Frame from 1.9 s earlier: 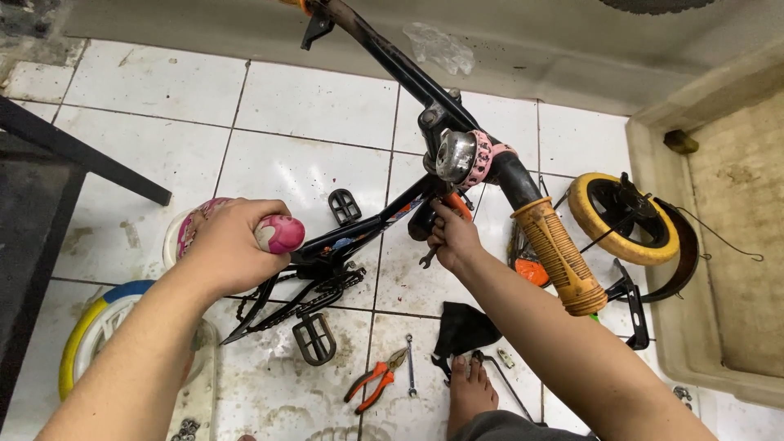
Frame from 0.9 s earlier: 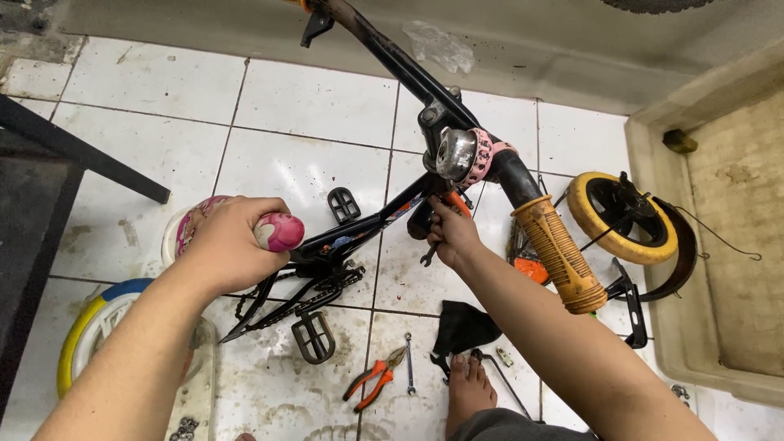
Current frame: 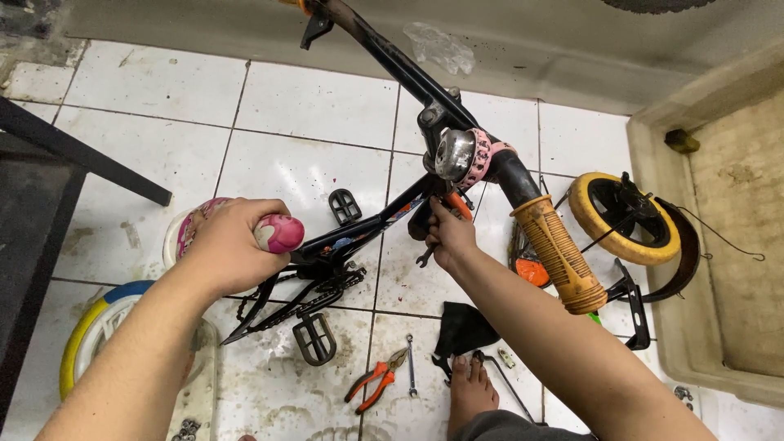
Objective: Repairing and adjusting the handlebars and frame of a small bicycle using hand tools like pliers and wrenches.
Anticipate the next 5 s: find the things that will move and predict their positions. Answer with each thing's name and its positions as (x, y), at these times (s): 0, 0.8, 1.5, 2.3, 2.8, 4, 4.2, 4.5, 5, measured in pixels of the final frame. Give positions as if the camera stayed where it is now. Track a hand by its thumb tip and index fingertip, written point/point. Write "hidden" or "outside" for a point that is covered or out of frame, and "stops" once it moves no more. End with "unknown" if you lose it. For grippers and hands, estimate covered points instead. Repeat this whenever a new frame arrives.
small open-end wrench: (429, 252) (430, 251) (430, 249) (432, 247) (434, 246) (437, 253) (435, 269) (437, 269) (444, 267)
right hand: (432, 199)/(437, 207) (432, 198)/(438, 206) (436, 199)/(439, 200) (434, 200)/(435, 197) (433, 201)/(433, 196) (440, 220)/(436, 214) (436, 235)/(437, 235) (432, 220)/(438, 229) (427, 219)/(438, 231)

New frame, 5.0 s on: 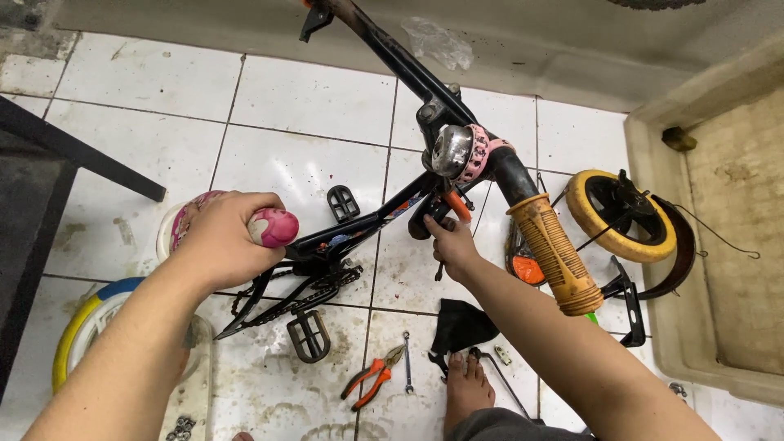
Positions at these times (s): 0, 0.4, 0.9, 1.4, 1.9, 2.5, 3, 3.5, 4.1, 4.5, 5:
small open-end wrench: (441, 265) (434, 263) (438, 259) (433, 249) (431, 250) (429, 255) (422, 254) (428, 247) (433, 261) (423, 267) (429, 273)
curved black fender with wire stays: (425, 217) (421, 214) (415, 215) (416, 213) (415, 213) (413, 216) (411, 216) (409, 216) (415, 215) (409, 220) (416, 223)
right hand: (425, 216)/(436, 228) (421, 213)/(427, 225) (431, 206)/(436, 216) (434, 193)/(439, 204) (430, 201)/(438, 206) (424, 207)/(433, 212) (423, 212)/(425, 215) (426, 217)/(415, 211) (422, 210)/(435, 221) (406, 216)/(425, 229) (413, 222)/(427, 233)

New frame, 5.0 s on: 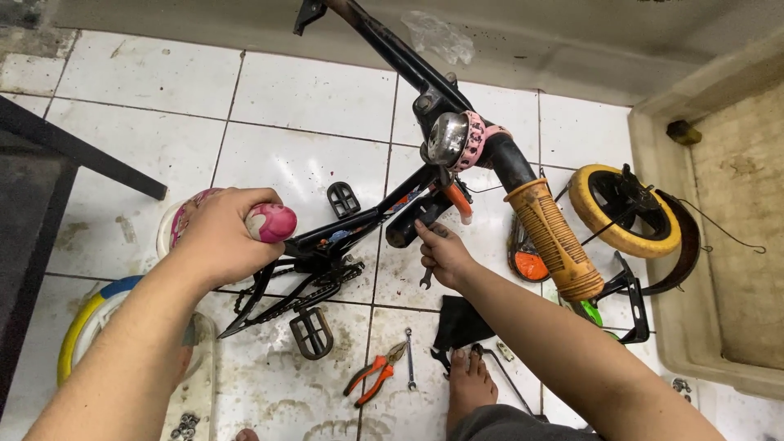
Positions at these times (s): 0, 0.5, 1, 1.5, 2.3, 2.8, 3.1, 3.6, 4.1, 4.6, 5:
small black bicycle frame with pink seat: (386, 205) (384, 205) (385, 206) (385, 206) (386, 205) (385, 207) (386, 207) (376, 217) (368, 261) (383, 281) (390, 290)
small open-end wrench: (430, 269) (441, 290) hidden hidden hidden hidden hidden hidden hidden hidden hidden
curved black fender with wire stays: (416, 219) (422, 230) (421, 248) (418, 249) (410, 241) (404, 266) (391, 285) (394, 302) (417, 323) (419, 369) (412, 354)
left hand: (278, 244)/(283, 222) (277, 247)/(282, 224) (276, 246)/(281, 222) (277, 246)/(281, 224) (277, 245)/(281, 222) (277, 246)/(280, 223) (278, 244)/(282, 221) (279, 248)/(284, 225) (285, 303)/(304, 264) (295, 338)/(322, 290) (297, 347)/(319, 294)
right hand: (414, 218)/(427, 229) (417, 232)/(420, 244) (411, 247)/(422, 266) (410, 251)/(423, 270) (397, 249)/(399, 269) (390, 290)/(403, 294) (375, 311)/(388, 320) (385, 319)/(399, 316) (414, 336)/(433, 330) (424, 382)/(435, 363) (412, 368)/(420, 362)

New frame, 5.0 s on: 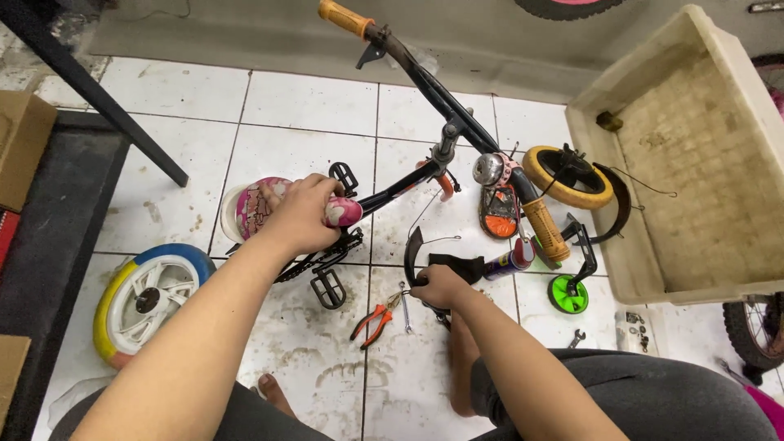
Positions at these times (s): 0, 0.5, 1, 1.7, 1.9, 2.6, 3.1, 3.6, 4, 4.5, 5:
small black bicycle frame with pink seat: (394, 191) (400, 192) (399, 190) (405, 192) (408, 194) (400, 191) (390, 189) (394, 184) (402, 184) (410, 167) (420, 163)
small open-end wrench: hidden hidden hidden hidden hidden hidden hidden hidden (498, 234) (479, 220) (492, 226)
curved black fender with wire stays: (412, 267) (410, 272) (392, 284) (405, 266) (401, 268) (397, 284) (408, 281) (426, 267) stops
left hand: (331, 233)/(343, 200) (334, 230)/(344, 200) (327, 213)/(329, 183) (328, 223)/(326, 199) (330, 235)/(327, 205) (320, 220)/(319, 191) (315, 212)/(314, 181) (316, 206)/(316, 177) (326, 219)/(326, 178) (337, 186)/(339, 151) (349, 190)/(336, 138)
right hand: (412, 289)/(418, 290) (403, 299)/(409, 304) (390, 316)/(391, 312) (402, 299)/(409, 301) (399, 302)/(400, 301) (407, 313)/(407, 310) (414, 293)/(421, 288) (477, 205)/(466, 225) (532, 169)/(503, 197) (484, 150)/(472, 174) (523, 148)/(481, 175)

